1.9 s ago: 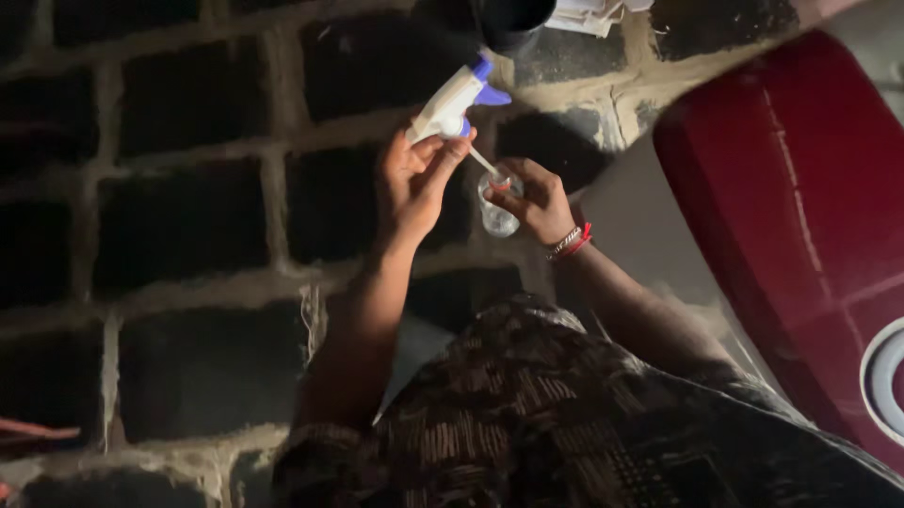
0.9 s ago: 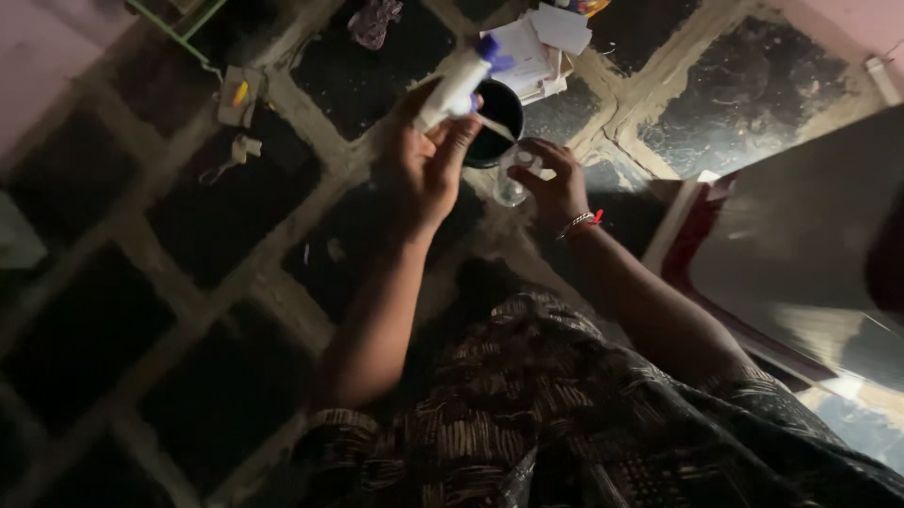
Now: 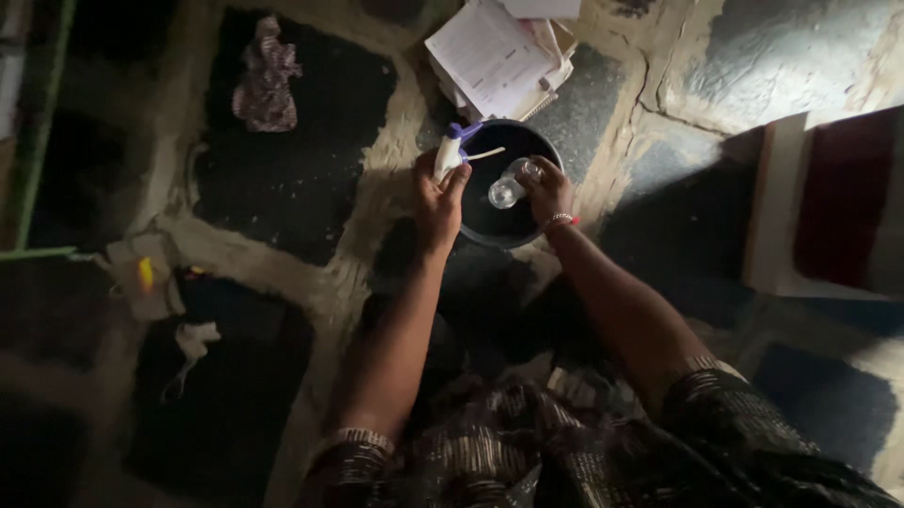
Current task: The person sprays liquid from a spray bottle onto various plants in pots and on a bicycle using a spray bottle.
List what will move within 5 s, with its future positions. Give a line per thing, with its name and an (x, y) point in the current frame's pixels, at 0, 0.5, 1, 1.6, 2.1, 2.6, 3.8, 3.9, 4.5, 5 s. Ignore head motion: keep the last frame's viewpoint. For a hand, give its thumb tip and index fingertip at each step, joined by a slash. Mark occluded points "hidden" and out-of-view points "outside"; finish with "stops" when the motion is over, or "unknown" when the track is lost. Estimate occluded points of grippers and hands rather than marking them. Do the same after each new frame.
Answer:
white and purple trigger spray head: (449, 152) (443, 167) (458, 164) (462, 159) (463, 158) (463, 159) (470, 155) stops
left hand: (464, 168)/(448, 154) (461, 173)/(456, 165) (474, 173)/(459, 158) (480, 169)/(463, 150) (481, 168)/(464, 149) stops
right hand: (519, 177)/(529, 159) (520, 171)/(528, 166) (517, 169)/(523, 170) (514, 171)/(521, 173) (518, 173)/(525, 183) (516, 169)/(522, 170) (516, 171)/(523, 175) (518, 171)/(525, 176) stops

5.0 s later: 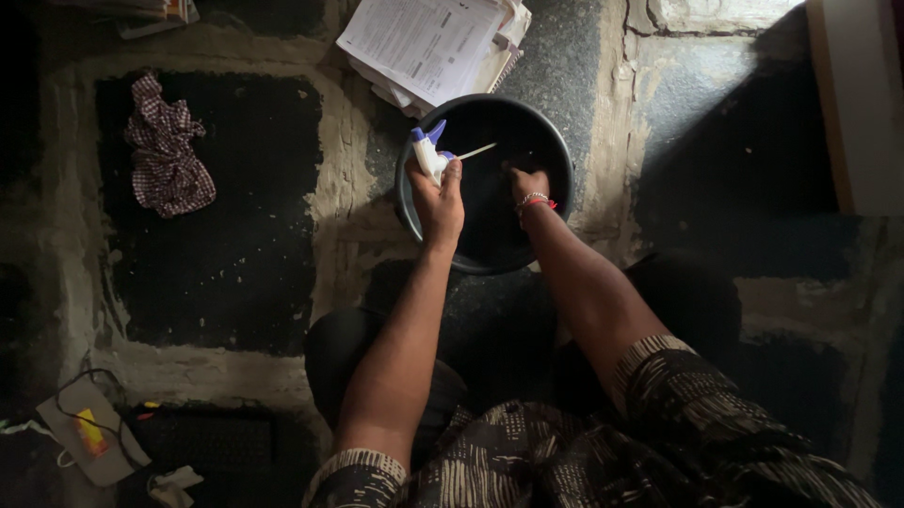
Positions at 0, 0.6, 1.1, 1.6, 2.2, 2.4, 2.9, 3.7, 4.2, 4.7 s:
white and purple trigger spray head: (429, 154) (430, 153) (428, 153) (422, 147) (416, 118) (424, 116) outside hidden hidden hidden
clear plastic bottle: hidden hidden hidden (499, 170) (481, 177) (477, 172) (488, 166) outside hidden hidden
left hand: (456, 162)/(428, 148) (455, 163)/(428, 147) (455, 163)/(429, 148) (450, 152)/(420, 137) (445, 140)/(420, 116) (452, 140)/(426, 114) (481, 48)/outside unknown
right hand: (506, 165)/(513, 176) (507, 164)/(515, 177) (509, 163)/(514, 165) (492, 165)/(496, 161) (476, 174)/(484, 159) (469, 177)/(478, 152) (479, 178)/(490, 141) outside unknown

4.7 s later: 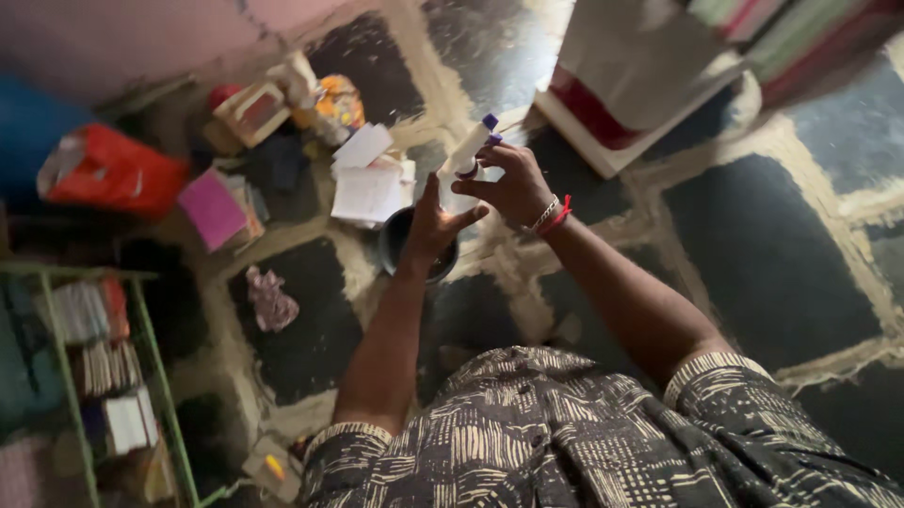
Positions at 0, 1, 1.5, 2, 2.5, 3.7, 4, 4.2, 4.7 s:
white and purple trigger spray head: (469, 148) outside outside outside outside outside outside outside outside
clear plastic bottle: (459, 195) outside outside outside outside outside outside outside outside
left hand: (485, 212)/(456, 165) outside outside outside outside outside outside outside outside
right hand: (455, 190)/(461, 159) outside outside outside outside outside outside outside outside

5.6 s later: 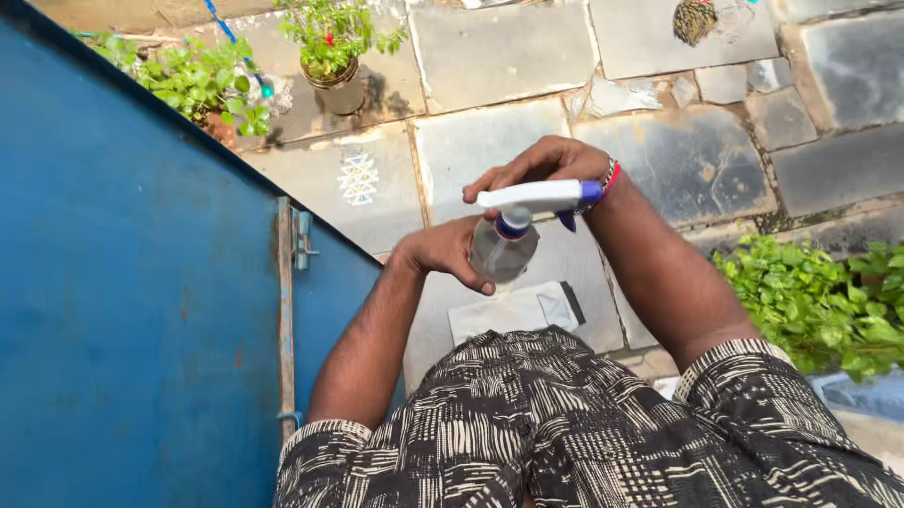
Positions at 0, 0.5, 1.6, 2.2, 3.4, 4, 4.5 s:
white and purple trigger spray head: (537, 196) outside outside outside outside outside outside
clear plastic bottle: (503, 250) (449, 78) outside outside outside outside outside
left hand: (490, 293)/(520, 245) (462, 124)/(463, 83) outside outside outside outside outside
right hand: (552, 193)/(503, 191) (451, 36)/(424, 28) outside outside outside outside outside

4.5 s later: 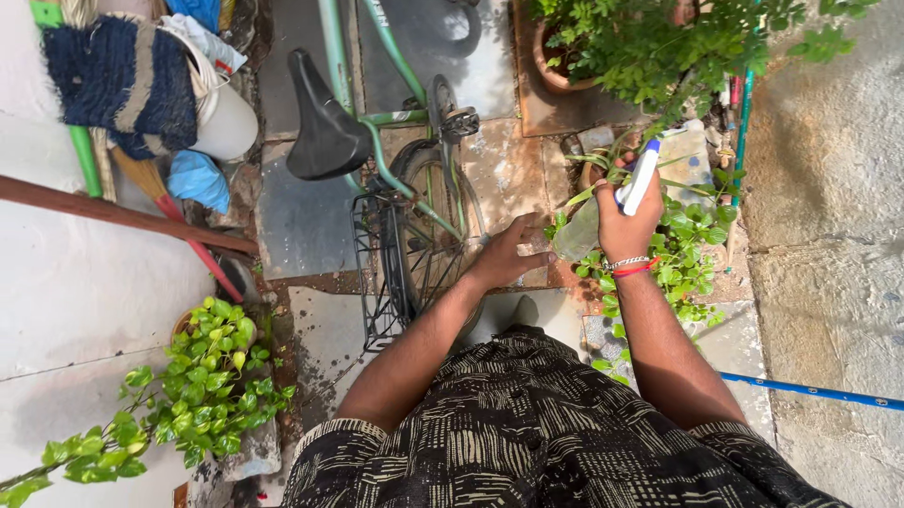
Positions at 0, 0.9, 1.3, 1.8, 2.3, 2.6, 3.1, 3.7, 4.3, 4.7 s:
white and purple trigger spray head: (640, 176) (520, 181) (400, 208) (324, 177) (333, 89) outside outside outside outside outside
clear plastic bottle: (583, 229) (486, 235) (382, 257) (303, 235) (313, 141) (326, 59) outside outside outside outside
left hand: (553, 261)/(533, 215) (488, 273)/(469, 232) (387, 293)/(387, 247) (308, 267)/(313, 223) (301, 179)/(324, 136) (327, 111)/(353, 68) (321, 10)/outside (386, 11)/outside outside outside
right hand: (602, 183)/(629, 156) (487, 193)/(502, 160) (369, 212)/(383, 186) (296, 187)/(304, 161) (305, 91)/(322, 66) outside outside outside outside outside

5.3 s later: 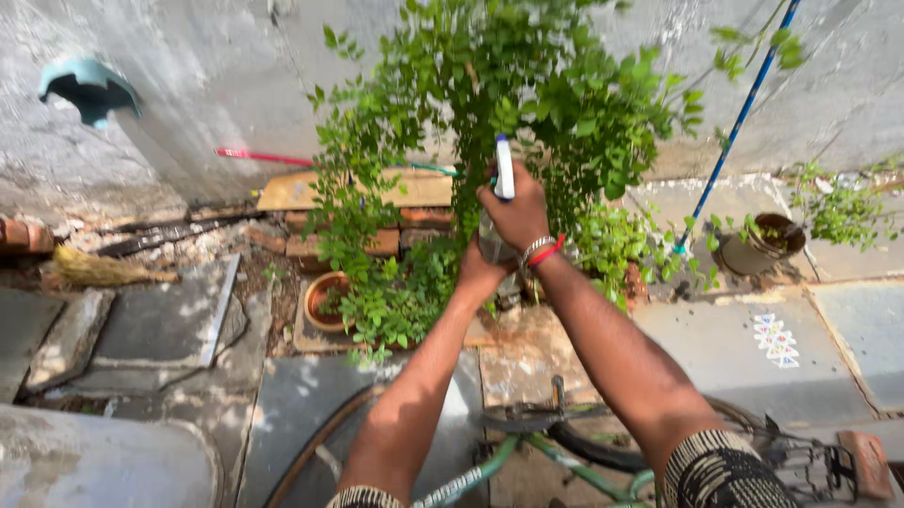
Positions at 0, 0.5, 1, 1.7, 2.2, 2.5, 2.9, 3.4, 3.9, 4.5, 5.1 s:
white and purple trigger spray head: (504, 167) (506, 158) (487, 155) (423, 176) (402, 202) (395, 237) (397, 288) (410, 313) (472, 301) (541, 287) (677, 335)
clear plastic bottle: (494, 237) (497, 226) (485, 225) (435, 241) (419, 262) (419, 296) (423, 341) (433, 363) (473, 356) (538, 345) (679, 400)
left hand: (522, 260)/(497, 223) (520, 253)/(505, 220) (511, 251)/(488, 218) (467, 257)/(456, 232) (449, 274)/(436, 249) (449, 302)/(432, 280) (451, 347)/(438, 327) (461, 371)/(445, 347) (494, 378)/(486, 355) (564, 365)/(551, 332) (702, 419)/(668, 381)
right hand: (482, 191)/(493, 173) (487, 177)/(498, 164) (468, 177)/(478, 163) (411, 197)/(420, 183) (391, 226)/(398, 210) (389, 259)/(394, 245) (392, 311)/(403, 298) (402, 332)/(415, 321) (450, 310)/(473, 312) (516, 297)/(537, 290) (650, 354)/(666, 339)

